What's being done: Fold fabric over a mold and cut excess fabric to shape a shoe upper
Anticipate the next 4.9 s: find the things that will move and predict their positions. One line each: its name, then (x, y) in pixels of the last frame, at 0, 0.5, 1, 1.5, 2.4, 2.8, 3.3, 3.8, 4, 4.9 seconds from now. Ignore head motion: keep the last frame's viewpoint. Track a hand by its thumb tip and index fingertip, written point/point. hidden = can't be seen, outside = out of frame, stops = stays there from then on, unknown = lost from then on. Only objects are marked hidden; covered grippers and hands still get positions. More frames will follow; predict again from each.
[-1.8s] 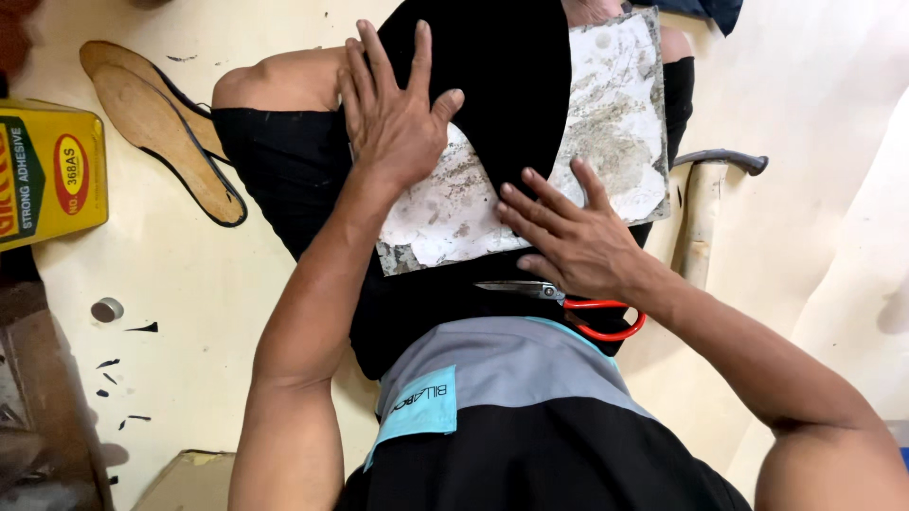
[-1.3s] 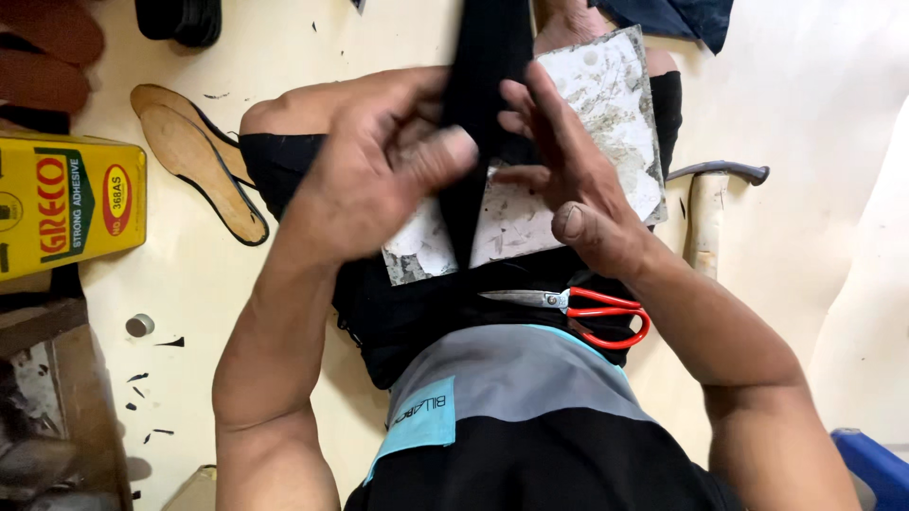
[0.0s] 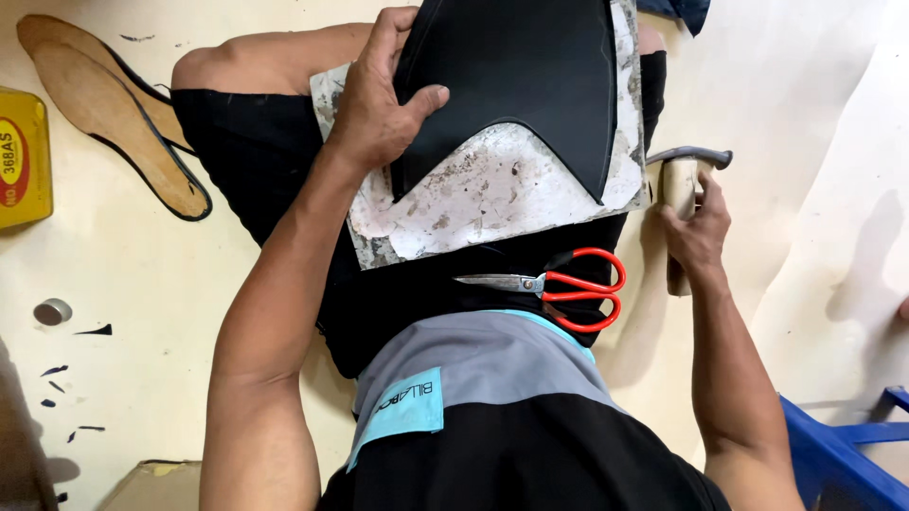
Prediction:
black leather shoe upper: (511, 68) (512, 63) (505, 61) (525, 72) (534, 70) (535, 86) (533, 88) (524, 85) (462, 58) (459, 102)
wooden-handled cobbler hammer: (682, 199) (682, 137) (605, 133) (668, 208) (607, 148) (530, 182) (484, 224) (457, 264) (517, 275) (735, 207)
left hand: (450, 88)/(435, 19) (457, 90)/(450, 19) (458, 92)/(452, 23) (470, 83)/(464, 21) (479, 110)/(479, 36) (475, 101)/(477, 42) (481, 98)/(477, 37) (476, 82)/(458, 35) (397, 53)/outside (356, 127)/(346, 36)
right hand: (664, 208)/(698, 174) (653, 168)/(685, 135) (605, 161)/(608, 120) (655, 234)/(657, 188) (600, 183)/(622, 130) (542, 205)/(536, 167) (498, 234)/(485, 203) (481, 262)/(456, 241) (526, 261)/(515, 225) (585, 170)/(590, 122)

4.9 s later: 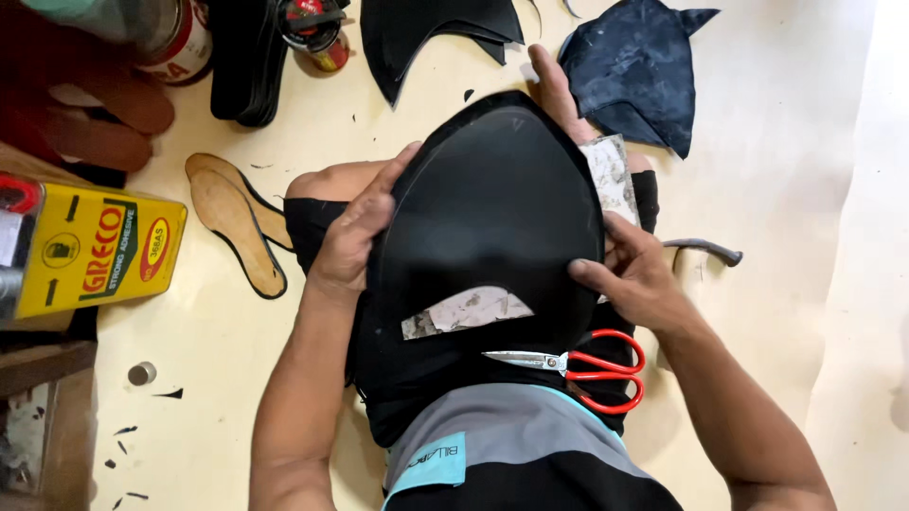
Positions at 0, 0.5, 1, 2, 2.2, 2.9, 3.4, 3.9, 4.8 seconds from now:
black leather shoe upper: (486, 206) (375, 184) (364, 183) (382, 210) (391, 220) (390, 238) (391, 234) (391, 241) (397, 259)
red-handled scissors: (565, 365) (561, 365) (642, 372) (527, 281) (530, 268) (535, 270) (553, 291) (540, 286) (532, 292)
left hand: (411, 222)/(410, 165) (422, 248)/(414, 224) (389, 232)/(425, 212) (386, 267)/(392, 235) (393, 272)/(393, 233) (387, 293)/(387, 242) (349, 265)/(349, 214) (359, 273)/(348, 201) (372, 298)/(374, 212)
right hand: (586, 256)/(587, 220) (562, 359)/(578, 349) (621, 391)/(627, 387) (526, 289)/(512, 306) (533, 283)/(509, 287) (540, 284)/(526, 286) (547, 304)/(550, 313) (545, 307)/(539, 306) (539, 317)/(540, 315)

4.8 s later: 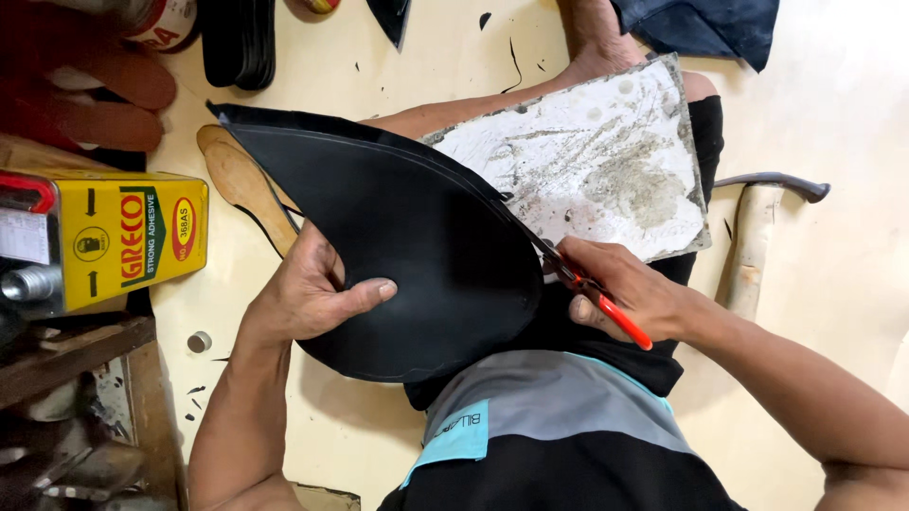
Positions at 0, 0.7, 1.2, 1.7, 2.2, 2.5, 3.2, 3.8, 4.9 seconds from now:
black leather shoe upper: (405, 241) (421, 274) (447, 301) (462, 314) (475, 318) (477, 326) (300, 92) (408, 55) outside
red-handled scissors: (561, 263) (567, 267) (559, 266) (552, 256) (548, 246) (544, 237) (608, 324) stops
left hand: (382, 286)/(373, 192) (389, 311)/(389, 205) (416, 332)/(426, 215) (423, 339)/(447, 238) (431, 341)/(464, 259) (431, 345)/(461, 273) (294, 142)/(298, 143) (349, 167)/(344, 153) (394, 1)/outside
right hand: (568, 298)/(571, 289) (555, 298)/(579, 296) (546, 291)/(559, 281) (539, 284)/(556, 274) (536, 274)/(564, 272) (531, 259)/(558, 262) (628, 357)/(636, 321) (503, 132)/(514, 79) (649, 38)/outside

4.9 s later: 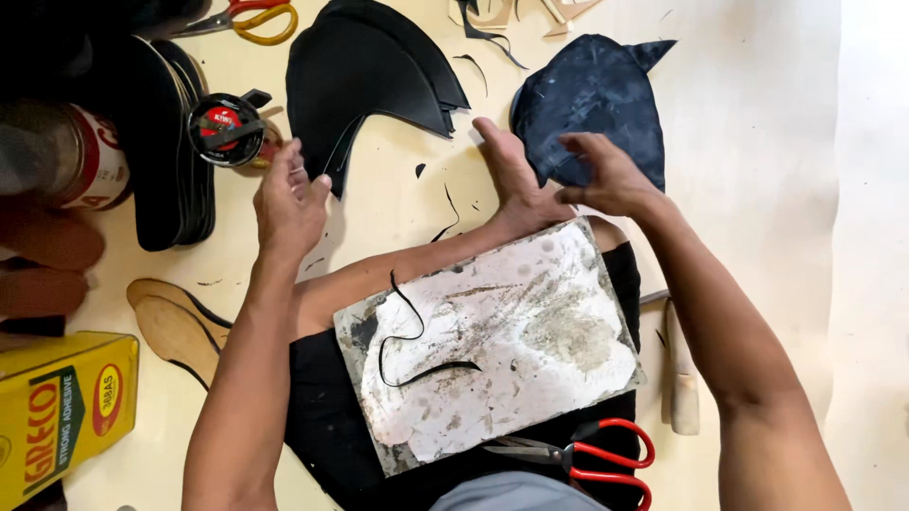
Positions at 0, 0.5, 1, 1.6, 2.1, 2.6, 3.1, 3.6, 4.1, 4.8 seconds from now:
dark blue-gray lined shoe upper: (589, 106) (594, 112) (601, 111) (600, 104) (598, 102) (687, 75) (667, 77) (661, 139) (688, 112) outside
dark blue-gray lined shoe upper: (649, 54) (649, 54) (649, 54) (649, 54) (575, 167) (586, 114) (590, 137) (609, 180) (603, 124) (656, 99)
left hand: (327, 179)/(300, 144) (496, 178)/(499, 163) (574, 154)/(551, 101) (564, 96)/(536, 107) (545, 120)/(543, 120) (540, 123)/(539, 116) (521, 104)/(534, 77) (572, 153)/(589, 98) (549, 150)/(578, 76) (575, 115)/(578, 46)
right hand: (560, 198)/(561, 140) (553, 178)/(554, 181) (635, 81)/(628, 88) (598, 118)/(591, 116) (637, 112)/(628, 112) (813, 84)/(804, 79) (786, 70)/(775, 71) (752, 110)/(728, 89) (736, 82)/(736, 100) outside

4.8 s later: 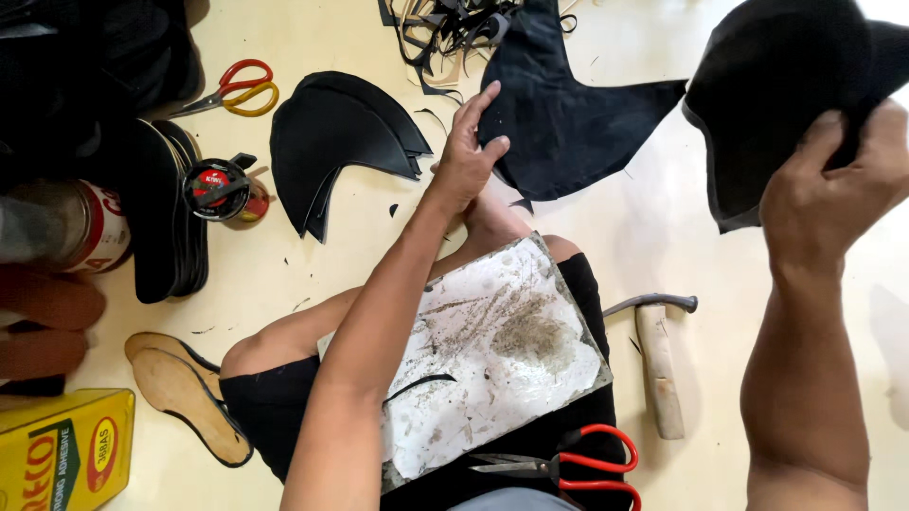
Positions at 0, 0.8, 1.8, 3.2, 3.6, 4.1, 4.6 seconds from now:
red-handled scissors: (552, 468) (552, 468) (548, 481) outside outside outside (543, 498)
dark blue-gray lined shoe upper: (781, 99) (453, 331) (450, 322) (347, 319) (309, 333) (472, 295) (464, 328)
dark blue-gray lined shoe upper: (561, 121) (505, 317) (505, 317) (505, 317) (505, 317) hidden hidden
left hand: (503, 141)/(497, 87) (395, 376)/(404, 325) (403, 365)/(398, 326) (275, 376)/(286, 338) (252, 400)/(287, 345) (390, 378)/(389, 337) (422, 380)/(407, 324)
right hand: (841, 116)/(835, 120) (490, 277)/(478, 237) (585, 510)/(578, 471) (468, 252)/(467, 257) (401, 285)/(415, 296) (609, 312)/(623, 343) outside/(596, 482)

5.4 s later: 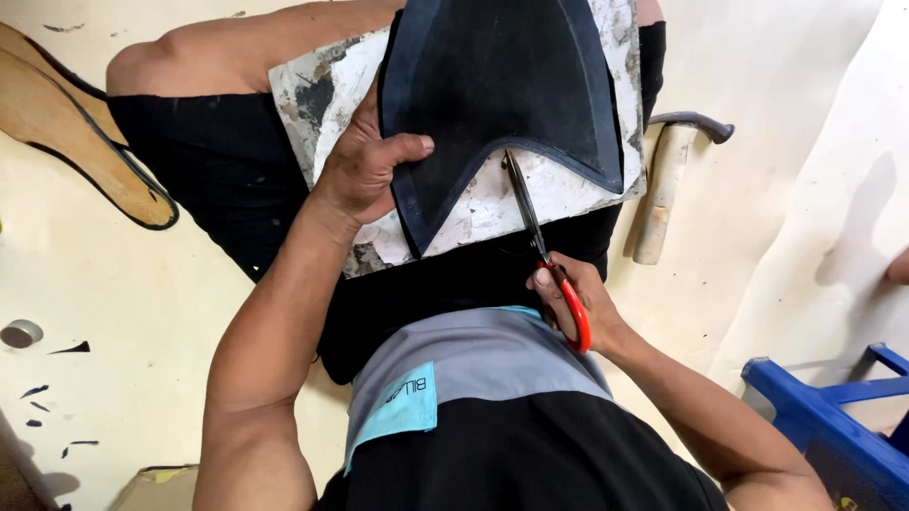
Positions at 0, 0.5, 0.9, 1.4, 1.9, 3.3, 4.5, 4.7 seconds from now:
red-handled scissors: (543, 253) (535, 247) (536, 246) (545, 248) (546, 245) (571, 248) (585, 253) (583, 254)
right hand: (534, 271)/(533, 294) (529, 267)/(540, 294) (528, 269)/(557, 295) (539, 267)/(534, 295) (537, 264)/(537, 294) (554, 269)/(554, 299) (563, 266)/(564, 301) (559, 269)/(566, 300)

